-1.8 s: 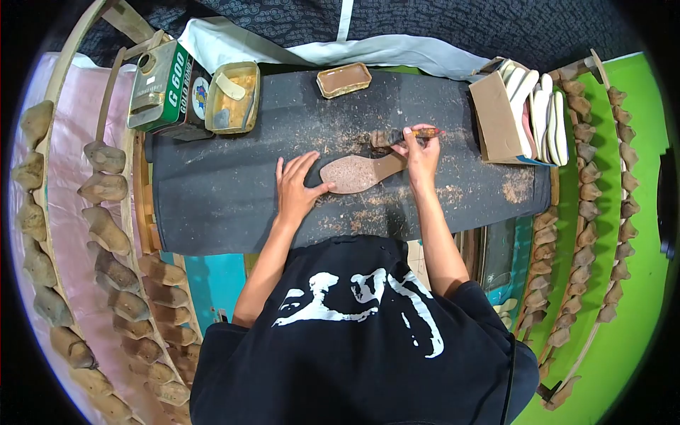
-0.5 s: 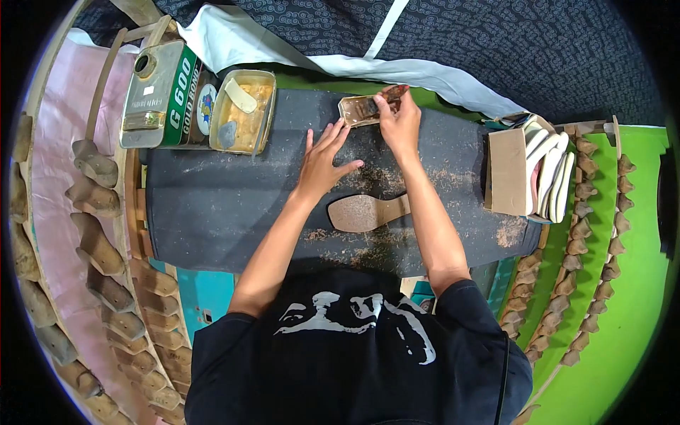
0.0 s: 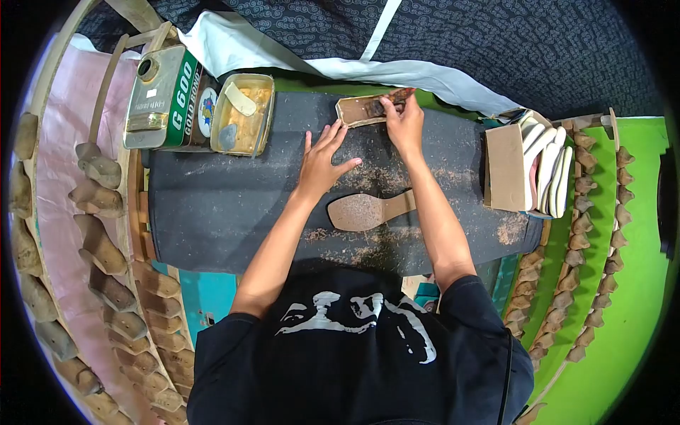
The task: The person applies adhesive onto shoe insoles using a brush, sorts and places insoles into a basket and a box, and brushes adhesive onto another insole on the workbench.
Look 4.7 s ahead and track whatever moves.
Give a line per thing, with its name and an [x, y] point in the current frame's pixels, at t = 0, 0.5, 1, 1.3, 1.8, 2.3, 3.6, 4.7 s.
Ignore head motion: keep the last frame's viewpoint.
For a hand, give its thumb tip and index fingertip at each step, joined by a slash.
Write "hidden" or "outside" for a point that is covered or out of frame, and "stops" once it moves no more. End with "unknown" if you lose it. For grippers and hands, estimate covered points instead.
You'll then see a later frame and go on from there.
brown and white shoe insole: [374, 210] [374, 210] [378, 211] [377, 208] [394, 236] [399, 286] [294, 368] [286, 363]
left hand: [360, 163]/[345, 127] [359, 163]/[345, 128] [328, 225]/[322, 208] [334, 222]/[324, 205] [346, 258]/[333, 238] [363, 316]/[356, 306] [272, 371]/[268, 366] [326, 357]/[323, 355]
right hand: [385, 99]/[393, 93] [387, 106]/[391, 105] [421, 192]/[426, 183] [416, 204]/[425, 192] [433, 226]/[439, 221] [435, 272]/[440, 260] [320, 372]/[318, 363] [353, 351]/[352, 350]

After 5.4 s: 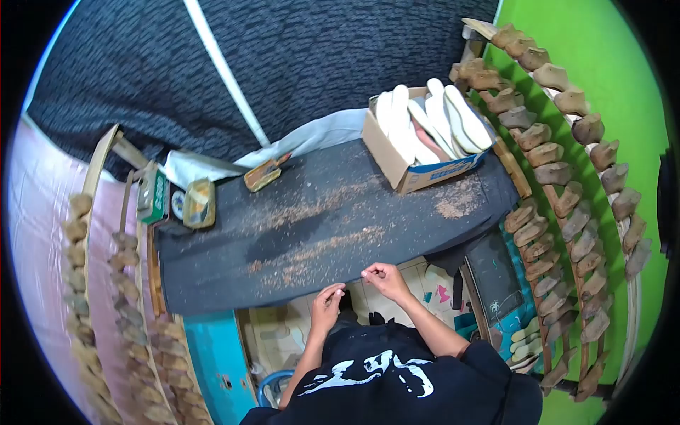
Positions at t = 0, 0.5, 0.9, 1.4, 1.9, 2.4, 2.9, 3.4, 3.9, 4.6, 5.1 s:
brown and white shoe insole: [469, 117] [469, 117] [469, 117] [467, 116] [459, 113] [409, 159] [328, 224] [286, 238] stops
left hand: [339, 291]/[343, 285] [367, 193]/[371, 186] [424, 130]/[425, 124] [454, 105]/[450, 90] [446, 110]/[445, 85] [380, 174]/[382, 160] [329, 220]/[315, 218] [264, 247]/[256, 247] [265, 244]/[255, 234] stops
right hand: [362, 275]/[363, 276] [409, 207]/[403, 208] [439, 145]/[442, 134] [469, 143]/[478, 127] [478, 144]/[471, 126] [429, 151]/[428, 137] [354, 232]/[348, 222] [307, 232]/[310, 220] [310, 235]/[303, 216] [312, 234]/[303, 224] [301, 219]/[309, 217]

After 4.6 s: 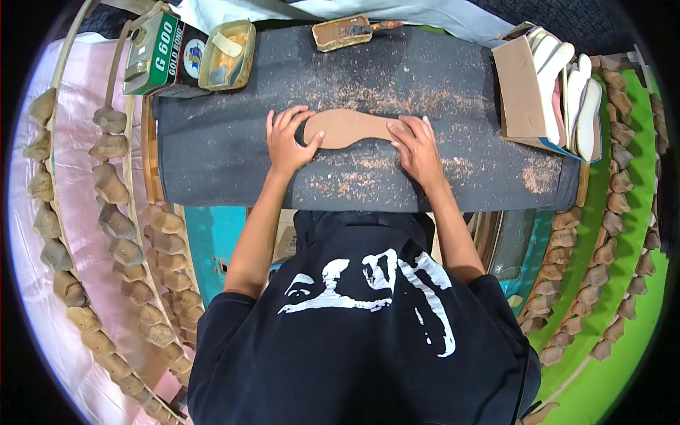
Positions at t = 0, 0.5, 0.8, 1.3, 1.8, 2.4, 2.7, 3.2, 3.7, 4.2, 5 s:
glue brush with reddish handle: [376, 27] [376, 27] [376, 27] [351, 12] [369, 18] [405, 115] [407, 120] [376, 134] [443, 128] [474, 132] [451, 133]
brown and white shoe insole: [355, 127] [352, 122] [354, 120] [351, 117] [355, 122] [364, 129] [374, 136] [399, 128] [394, 134] [397, 146] [398, 146]
left hand: [321, 133]/[311, 116] [321, 133]/[312, 115] [321, 131]/[311, 114] [324, 133]/[310, 114] [329, 137]/[309, 111] [335, 152]/[320, 116] [351, 163]/[331, 128] [372, 154]/[353, 123] [366, 165]/[349, 126] [362, 181]/[350, 142] [361, 180]/[348, 144]
right hand: [397, 142]/[391, 126] [389, 116]/[401, 119] [387, 41]/[399, 35] [350, 12]/[354, 8] [378, 15]/[377, 9] [410, 106]/[406, 102] [406, 117]/[408, 112] [367, 138]/[372, 127] [427, 128]/[437, 120] [455, 125]/[466, 122] [438, 130]/[445, 124]

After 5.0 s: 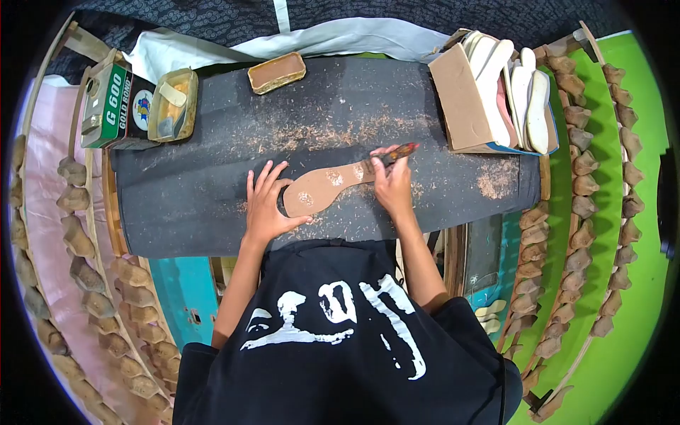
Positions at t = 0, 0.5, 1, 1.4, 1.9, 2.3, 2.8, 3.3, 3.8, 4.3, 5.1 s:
glue brush with reddish handle: [391, 157] [391, 165] [401, 171] [394, 164] [361, 175] [406, 151] [358, 176] [393, 148] [405, 143] [348, 197] [374, 176]
left hand: [308, 219]/[291, 185] [308, 218]/[290, 185] [309, 219]/[290, 186] [319, 212]/[298, 180] [318, 211]/[300, 180] [317, 214]/[302, 177] [318, 219]/[307, 178] stops
right hand: [378, 157]/[385, 150] [371, 167]/[384, 160] [376, 174]/[392, 166] [375, 165]/[388, 157] [349, 172]/[356, 167] [392, 151]/[401, 147] [341, 180]/[347, 174] [378, 151]/[386, 146] [384, 145]/[394, 141] [335, 197]/[339, 190] [356, 176]/[360, 174]

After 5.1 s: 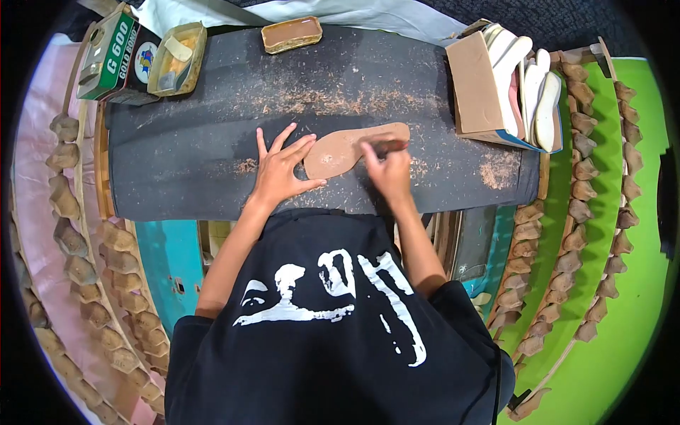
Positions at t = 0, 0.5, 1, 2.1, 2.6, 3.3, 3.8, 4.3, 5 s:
glue brush with reddish handle: [382, 147] [355, 141] [334, 163] [346, 130] [369, 113] [367, 118] [341, 108] [318, 8] [313, 10]
brown and white shoe insole: [352, 147] [346, 144] [352, 143] [338, 149] [348, 147] [346, 146] [335, 147] [340, 127] [339, 126]
left hand: [322, 183]/[313, 141] [323, 183]/[314, 141] [320, 182]/[312, 142] [322, 180]/[307, 147] [322, 180]/[306, 147] [321, 180]/[306, 147] [318, 174]/[304, 141] [312, 162]/[294, 127] [311, 163]/[295, 126]
right hand: [364, 145]/[369, 143] [334, 148]/[342, 141] [321, 166]/[327, 157] [338, 131]/[345, 126] [354, 118]/[363, 113] [348, 122]/[359, 116] [315, 120]/[326, 114] [298, 14]/[312, 7] [296, 18]/[310, 12]

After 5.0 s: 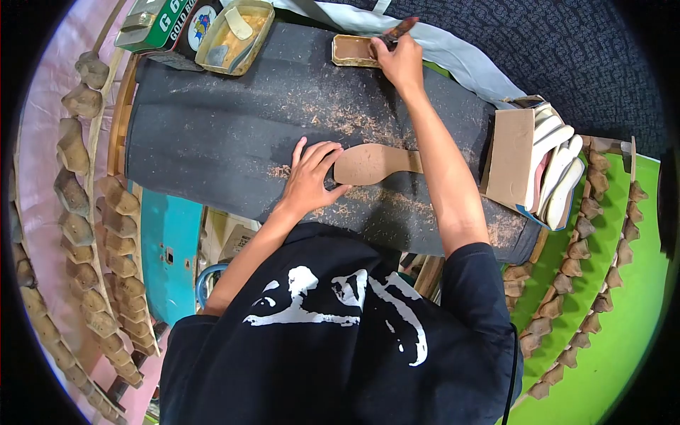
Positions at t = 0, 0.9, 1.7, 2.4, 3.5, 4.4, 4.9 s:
glue brush with reddish handle: [392, 36] [416, 164] [376, 183] [398, 203] [364, 195] [367, 179] [429, 146]
left hand: [347, 188]/[343, 149] [357, 197]/[349, 162] stops
right hand: [373, 39]/[388, 36] [381, 173]/[406, 153] [363, 182]/[368, 171] [387, 197]/[389, 188] [364, 201]/[361, 187] [364, 192]/[369, 181] [408, 155]/[418, 152]

